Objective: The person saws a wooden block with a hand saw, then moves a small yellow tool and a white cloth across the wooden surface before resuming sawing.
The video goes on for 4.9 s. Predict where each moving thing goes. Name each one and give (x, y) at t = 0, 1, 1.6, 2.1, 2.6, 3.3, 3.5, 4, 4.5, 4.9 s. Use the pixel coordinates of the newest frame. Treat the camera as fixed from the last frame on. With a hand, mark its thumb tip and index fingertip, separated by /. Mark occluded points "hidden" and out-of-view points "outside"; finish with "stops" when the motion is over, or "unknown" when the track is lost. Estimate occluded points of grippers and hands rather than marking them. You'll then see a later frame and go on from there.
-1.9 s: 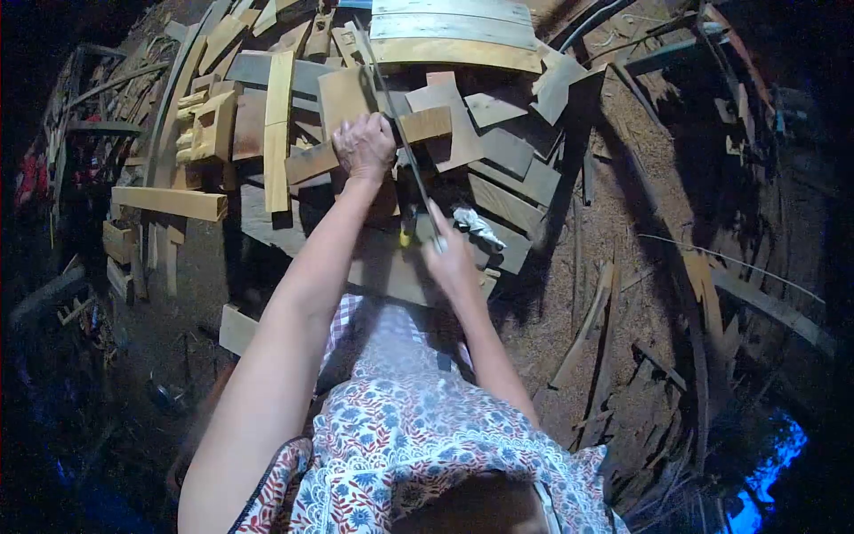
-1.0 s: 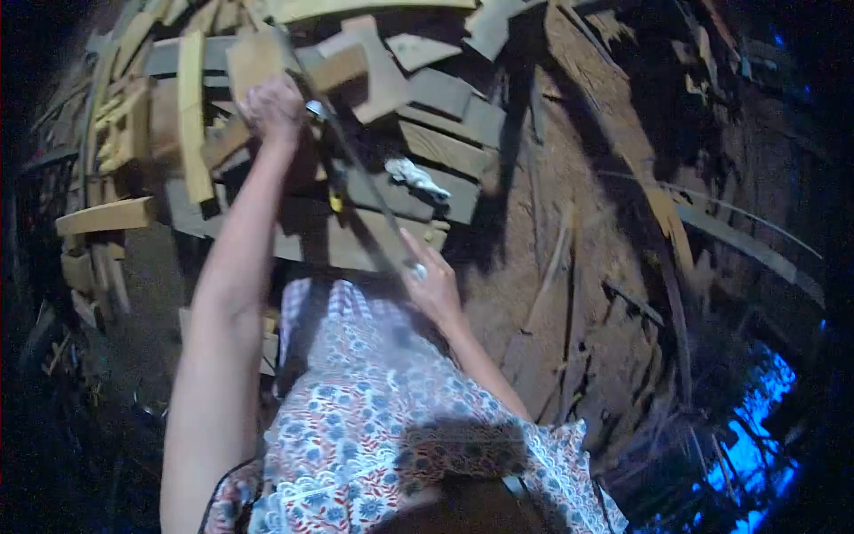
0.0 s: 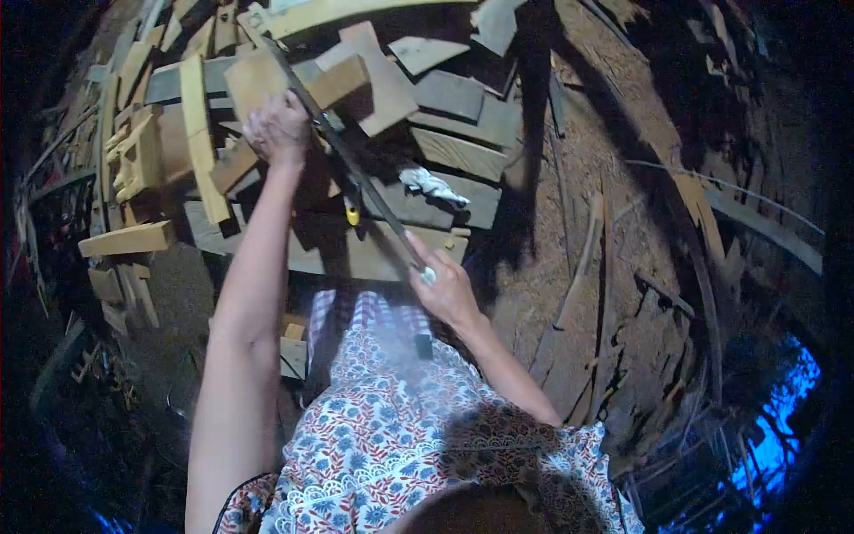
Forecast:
hand saw: (347, 158) (349, 152) (312, 105) (302, 91) (315, 112) (347, 148) (354, 148) (321, 114) (311, 103) (350, 138)
right hand: (416, 272)/(413, 232) (421, 286)/(414, 246) (392, 236)/(384, 190) (365, 218)/(363, 174) (389, 245)/(384, 197) (441, 285)/(430, 239) (433, 265)/(425, 219) (395, 228)/(384, 181) (402, 222)/(385, 175) (443, 269)/(433, 226)

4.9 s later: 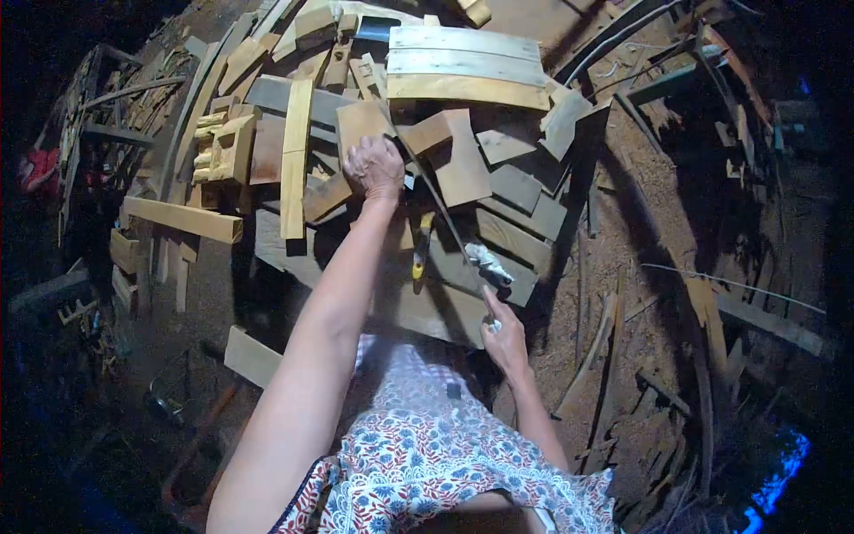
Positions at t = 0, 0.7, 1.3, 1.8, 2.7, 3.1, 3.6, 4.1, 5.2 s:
hand saw: (438, 204) (429, 210) (428, 206) (424, 201) (427, 201) (425, 206) (419, 205) (421, 199) (431, 188)
right hand: (490, 328)/(489, 291) (466, 331)/(469, 292) (463, 336)/(467, 296) (466, 337)/(467, 299) (463, 323)/(468, 286) (480, 331)/(478, 291) (458, 318)/(458, 280) (466, 323)/(471, 291) (463, 313)/(472, 281)

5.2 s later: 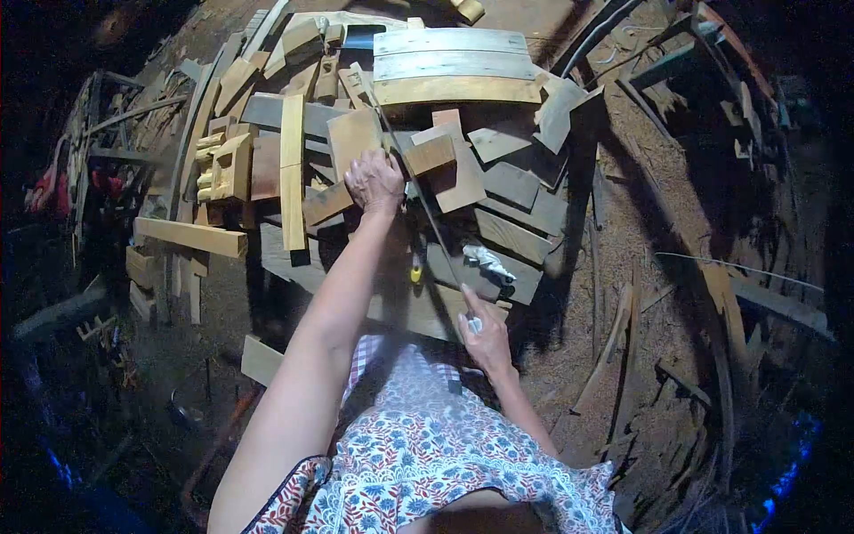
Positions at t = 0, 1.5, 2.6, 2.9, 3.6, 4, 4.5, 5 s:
hand saw: (420, 194) (407, 171) (434, 218) (418, 187) (394, 144) (472, 233) (492, 232) (445, 213)
left hand: (389, 157)/(380, 159) (385, 154)/(382, 161) (387, 155)/(382, 160) (387, 154)/(382, 162) (386, 154)/(383, 163) (388, 149)/(384, 159) (399, 186)/(386, 161) (392, 186)/(386, 166)
right hand: (460, 316)/(466, 284) (452, 285)/(453, 245) (481, 339)/(483, 302) (467, 313)/(465, 276) (441, 252)/(442, 210) (489, 347)/(492, 310) (512, 371)/(518, 338) (489, 349)/(493, 312)

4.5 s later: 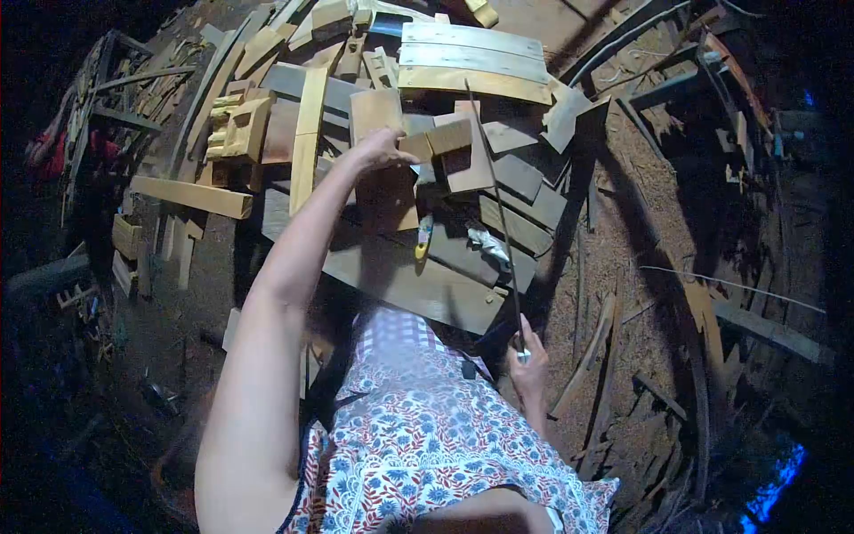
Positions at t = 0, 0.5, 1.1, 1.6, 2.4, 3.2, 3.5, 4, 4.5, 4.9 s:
hand saw: (502, 214) (461, 189) (455, 202) (455, 198) (452, 195) (457, 192) (470, 196) (463, 208) (461, 207) (455, 207)
left hand: (415, 163)/(403, 140) (409, 162)/(407, 142) (410, 153)/(400, 146) (411, 162)/(401, 142) (403, 137)/(399, 140) stops
right hand: (512, 350)/(521, 316) (494, 325)/(500, 287) (494, 321)/(499, 286) (493, 319)/(499, 283) (492, 318)/(496, 280) (494, 314)/(500, 280) (502, 334)/(508, 299) (504, 337)/(510, 300) (510, 336)/(513, 300) (501, 332)/(505, 293)

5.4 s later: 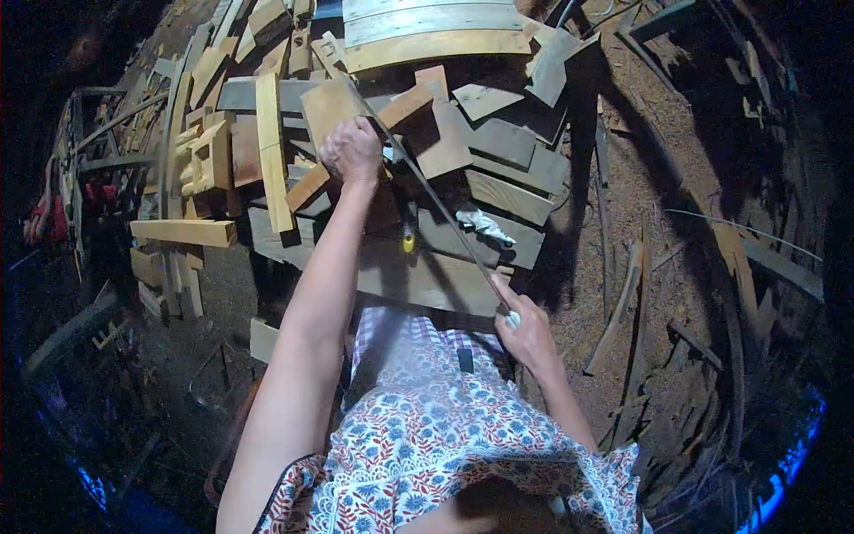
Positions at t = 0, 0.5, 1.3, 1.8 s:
hand saw: (430, 190) (477, 132) (447, 174) (395, 161)
left hand: (358, 119)/(357, 131) (333, 126)/(320, 117) (318, 182)/(312, 142) (364, 118)/(360, 121)
right hand: (499, 319)/(495, 275) (531, 302)/(532, 254) (461, 330)/(476, 301) (426, 298)/(439, 262)

